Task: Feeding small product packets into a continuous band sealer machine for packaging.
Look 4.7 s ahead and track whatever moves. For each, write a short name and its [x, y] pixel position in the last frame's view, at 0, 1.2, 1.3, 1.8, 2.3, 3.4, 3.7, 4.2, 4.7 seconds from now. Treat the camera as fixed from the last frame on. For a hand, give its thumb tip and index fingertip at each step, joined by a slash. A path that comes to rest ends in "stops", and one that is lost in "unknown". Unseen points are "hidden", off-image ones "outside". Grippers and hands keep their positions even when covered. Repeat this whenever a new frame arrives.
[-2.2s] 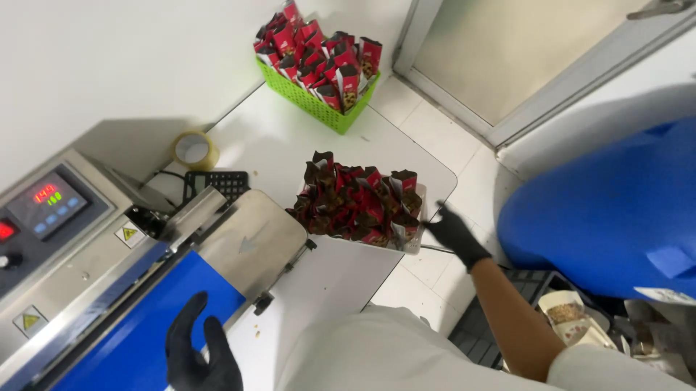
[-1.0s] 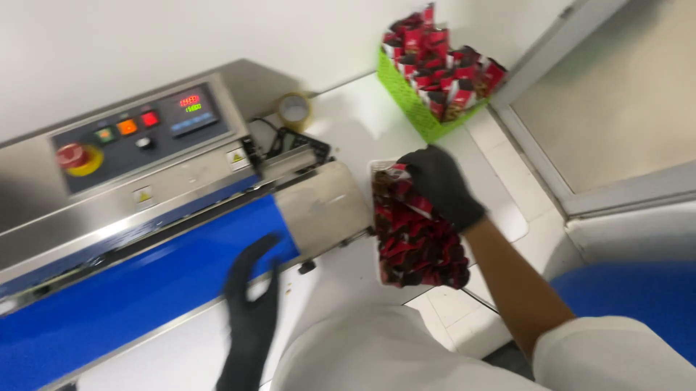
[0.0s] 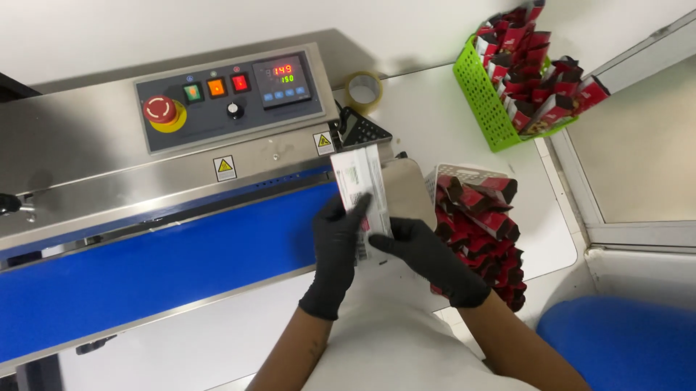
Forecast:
red and white packet: [363, 202] [311, 190] [311, 190] [311, 190] [311, 190] hidden hidden hidden hidden
red and white packet: hidden [467, 175] [464, 180] [418, 191] [372, 191] [285, 197] stops
red and white packet: hidden hidden hidden hidden hidden [489, 168] [515, 153] [365, 167] [328, 192]
left hand: [379, 189]/[367, 189] [265, 225]/[262, 221] [316, 220]/[313, 218] [426, 199]/[412, 195] [371, 177]/[368, 180] [312, 216]/[307, 211] [454, 220]/[445, 185] [367, 180]/[358, 184] [298, 194]/[295, 193]
right hand: [360, 238]/[360, 229] [451, 179]/[460, 183] [461, 182]/[464, 186] [428, 227]/[424, 185] [376, 188]/[381, 179] [482, 204]/[481, 193] [471, 204]/[468, 193] [374, 182]/[377, 183] [345, 180]/[346, 176]

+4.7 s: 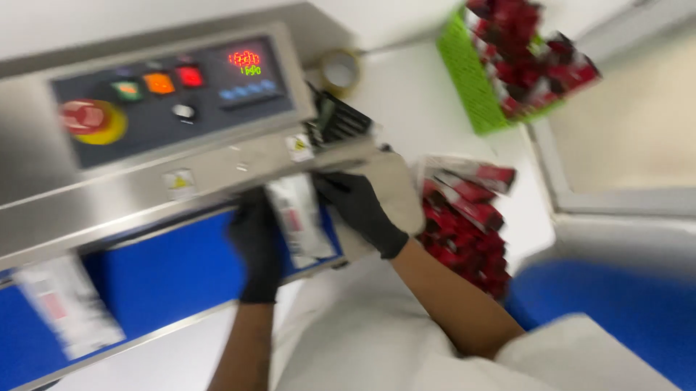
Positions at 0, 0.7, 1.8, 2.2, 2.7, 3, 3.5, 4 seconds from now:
red and white packet: [300, 219] outside outside outside outside hidden hidden hidden
red and white packet: hidden [455, 199] [340, 203] [291, 225] [229, 250] stops
red and white packet: hidden hidden hidden hidden [459, 196] [419, 278] [350, 220] [304, 223]
left hand: [267, 197]/[264, 196] [419, 237]/[404, 190] [320, 176]/[320, 180] [245, 203]/[238, 201] [315, 237]/[311, 221] [429, 243]/[422, 211] [344, 186]/[345, 190] [276, 185]/[276, 188]
right hand: [319, 178]/[320, 172] [462, 197]/[462, 187] [340, 179]/[343, 176] [350, 174]/[350, 169] [475, 197]/[476, 195] [428, 232]/[430, 213] [360, 178]/[363, 175] [321, 180]/[326, 173]

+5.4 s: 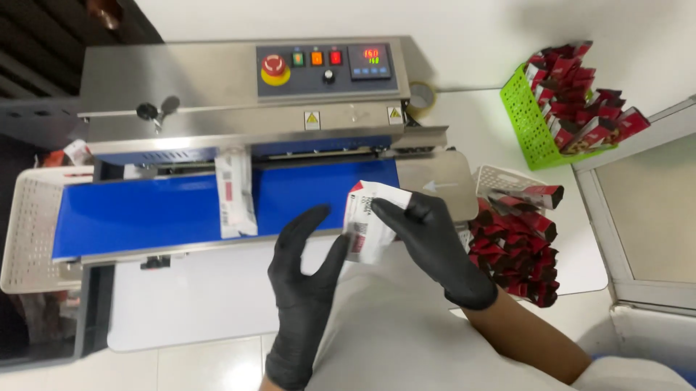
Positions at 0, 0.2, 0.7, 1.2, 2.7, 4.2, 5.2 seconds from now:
red and white packet: [372, 222] [395, 244] [417, 248] [412, 262] [374, 189] [257, 162] [257, 162]
red and white packet: hidden hidden hidden hidden hidden [451, 125] [438, 151]
left hand: [346, 237]/[328, 212] [378, 222]/[377, 206] [400, 218]/[397, 214] [400, 223]/[400, 215] [350, 164]/[350, 164] [465, 171]/[447, 163] [431, 162]/[422, 162]
right hand: [377, 206]/[368, 200] [398, 223]/[390, 210] [419, 236]/[409, 225] [418, 234]/[407, 225] [391, 151]/[393, 153] [452, 186]/[463, 154] [421, 188]/[424, 174]

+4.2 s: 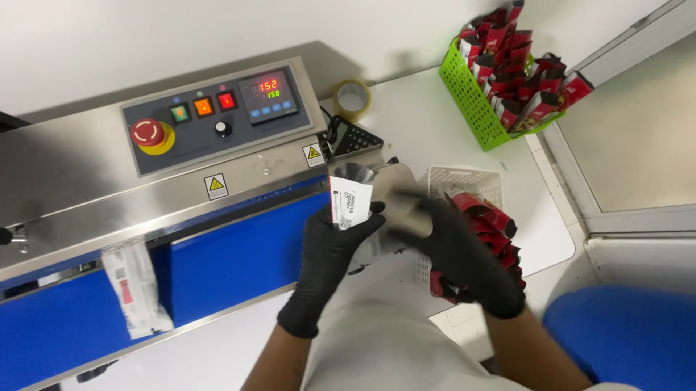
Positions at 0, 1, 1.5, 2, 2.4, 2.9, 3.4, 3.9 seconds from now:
red and white packet: [352, 204] [351, 222] [346, 217] [348, 203] [312, 220] [258, 231] stops
red and white packet: hidden hidden hidden hidden hidden [469, 210] [379, 226] [327, 189]
left hand: [394, 218]/[376, 206] [359, 208]/[350, 208] [358, 207]/[349, 207] [340, 180]/[339, 184] [282, 201]/[282, 203] [298, 244]/[300, 237] [380, 213]/[373, 207] [324, 187]/[323, 190]
right hand: [384, 239]/[391, 195] [356, 236]/[358, 213] [371, 200]/[370, 189] [355, 180]/[360, 178] [327, 185]/[331, 182] [485, 204]/[479, 198] [393, 213]/[400, 198] [344, 180]/[349, 179]

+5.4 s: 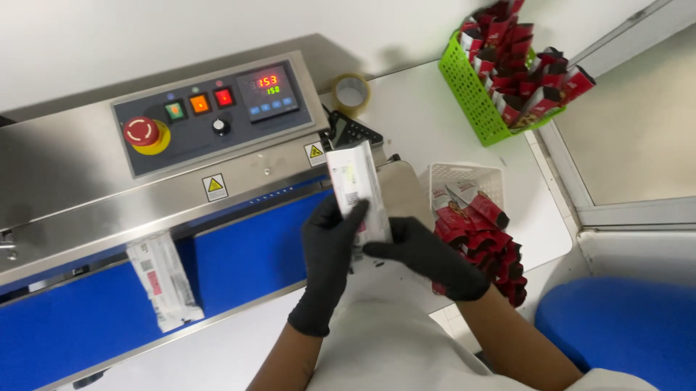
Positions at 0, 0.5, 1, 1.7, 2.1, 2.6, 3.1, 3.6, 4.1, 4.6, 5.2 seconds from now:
red and white packet: [360, 199] [314, 165] [304, 200] [25, 323] [25, 323] [25, 323] [25, 323] [25, 323] hidden hidden hidden
red and white packet: hidden hidden hidden [491, 220] hidden [321, 147] [312, 274] [328, 183] [301, 150] [305, 201] [114, 237]
left hand: [371, 202]/[357, 192] [344, 191]/[344, 191] [295, 196]/[295, 195] [373, 244]/[363, 212] [414, 228]/[398, 204] [376, 214]/[364, 211] [373, 274]/[365, 266] [365, 205]/[352, 196] [357, 181]/[349, 187] [286, 200]/[283, 202] [304, 237]/[302, 228]
right hand: [360, 255]/[359, 237] [359, 180]/[364, 177] [333, 184]/[337, 181] [485, 216]/[485, 205] [397, 246]/[392, 204] [383, 213]/[384, 182] [408, 214]/[398, 223] [354, 242]/[357, 217] [362, 183]/[367, 181] [335, 182]/[339, 177] [447, 229]/[456, 214]

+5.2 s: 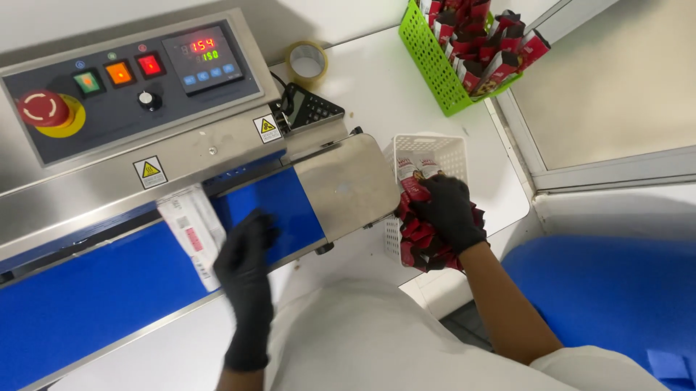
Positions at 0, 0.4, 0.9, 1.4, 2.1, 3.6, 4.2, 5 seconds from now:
red and white packet: [416, 190] [414, 201] [309, 170] [276, 197] [195, 242] hidden hidden hidden
red and white packet: hidden hidden hidden hidden [428, 196] [246, 216] stops
red and white packet: hidden hidden hidden hidden hidden [417, 184] [348, 179] [321, 185]
left hand: [257, 221]/[254, 211] [400, 214]/[390, 173] [317, 162]/[313, 165] [243, 196]/[239, 194] [388, 212]/[373, 170] [214, 225]/[209, 213] [374, 196]/[357, 185] [295, 163]/[300, 172]
right hand: [410, 202]/[418, 186] [427, 197]/[433, 182] [329, 157]/[334, 156] [301, 167]/[303, 162] [437, 188]/[436, 179] [414, 191]/[419, 179] [386, 191]/[384, 148] [323, 153]/[328, 151]

